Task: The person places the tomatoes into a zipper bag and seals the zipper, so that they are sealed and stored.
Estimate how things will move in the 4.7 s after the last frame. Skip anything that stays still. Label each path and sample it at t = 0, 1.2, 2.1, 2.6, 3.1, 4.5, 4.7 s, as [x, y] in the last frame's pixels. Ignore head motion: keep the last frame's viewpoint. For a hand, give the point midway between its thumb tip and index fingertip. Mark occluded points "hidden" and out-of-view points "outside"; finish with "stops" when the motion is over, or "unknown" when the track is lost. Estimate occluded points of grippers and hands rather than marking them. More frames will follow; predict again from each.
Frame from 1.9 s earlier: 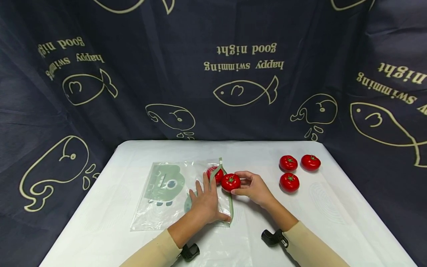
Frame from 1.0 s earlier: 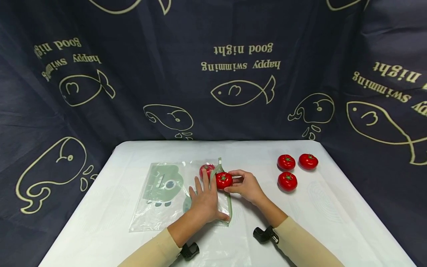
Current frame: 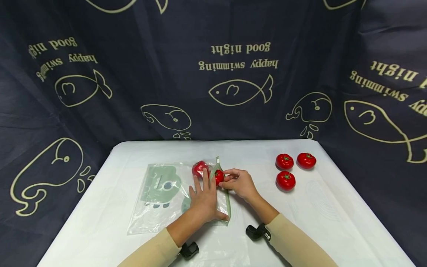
right hand: [222, 180] [230, 180] [250, 182] [264, 182] [277, 180] [286, 176] [286, 178]

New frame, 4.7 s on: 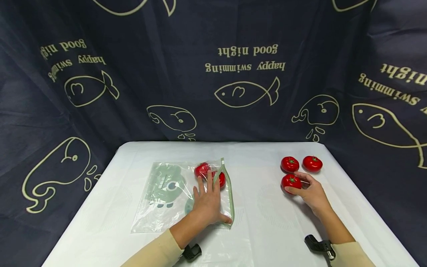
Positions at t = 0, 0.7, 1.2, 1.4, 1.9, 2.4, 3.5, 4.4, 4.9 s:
red tomato: [291, 184] [291, 184] [290, 185] [289, 186] [287, 187] [278, 191] [255, 192] [244, 191] [238, 190]
right hand: [292, 181] [291, 183] [290, 184] [290, 185] [287, 187] [279, 191] [257, 194] [247, 191] [241, 191]

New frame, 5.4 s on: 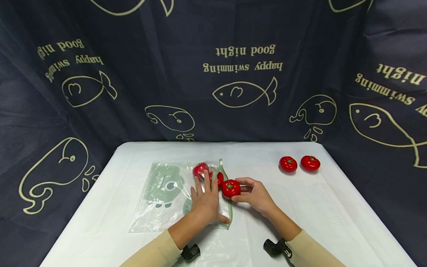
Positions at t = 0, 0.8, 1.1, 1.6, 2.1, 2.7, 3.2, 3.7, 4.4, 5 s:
red tomato: [201, 171] [196, 171] [195, 171] [191, 171] [189, 171] stops
red tomato: [215, 179] [209, 179] [207, 179] [204, 180] [200, 181] [196, 183] stops
red tomato: [231, 189] [227, 186] [226, 185] [222, 184] [220, 183] [216, 182] stops
right hand: [234, 190] [232, 188] [230, 187] [227, 186] [226, 185] [224, 185] [227, 185] [241, 182] [275, 176] [296, 169]

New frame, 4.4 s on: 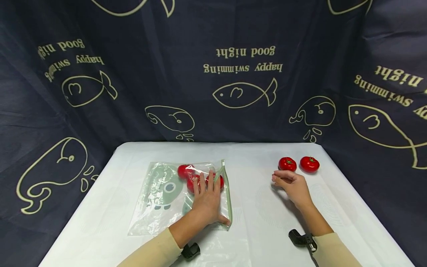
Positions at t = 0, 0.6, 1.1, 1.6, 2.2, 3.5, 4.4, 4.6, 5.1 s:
red tomato: [309, 165] [309, 165] [309, 165] [309, 164] [310, 165] [309, 167] [305, 171] [302, 172] [290, 179]
right hand: [275, 177] [295, 170] [308, 164] [312, 160] [315, 162] [314, 165] [307, 169] [304, 171] [293, 178]

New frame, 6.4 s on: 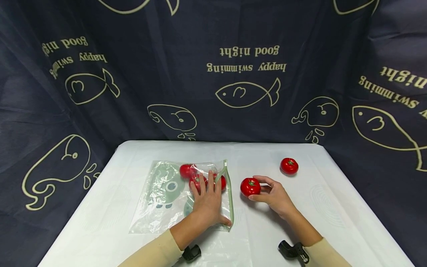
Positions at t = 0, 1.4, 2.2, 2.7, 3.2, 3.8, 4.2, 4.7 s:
red tomato: [197, 183] [197, 183] [191, 185] stops
red tomato: [218, 182] [215, 180] [209, 177] [207, 176] stops
red tomato: [250, 187] [232, 190] [224, 189] [221, 188] [219, 187] [217, 187] [211, 186] [211, 186]
right hand: [252, 189] [234, 191] [228, 190] [228, 190] [226, 190] [227, 189] [239, 183] [255, 175]

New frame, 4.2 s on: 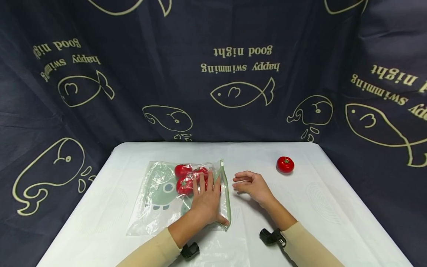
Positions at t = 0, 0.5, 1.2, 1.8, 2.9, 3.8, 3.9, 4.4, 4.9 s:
right hand: [235, 182] [251, 174] [279, 159] [289, 155] [286, 161] [286, 162] [287, 162] [285, 165] [284, 168]

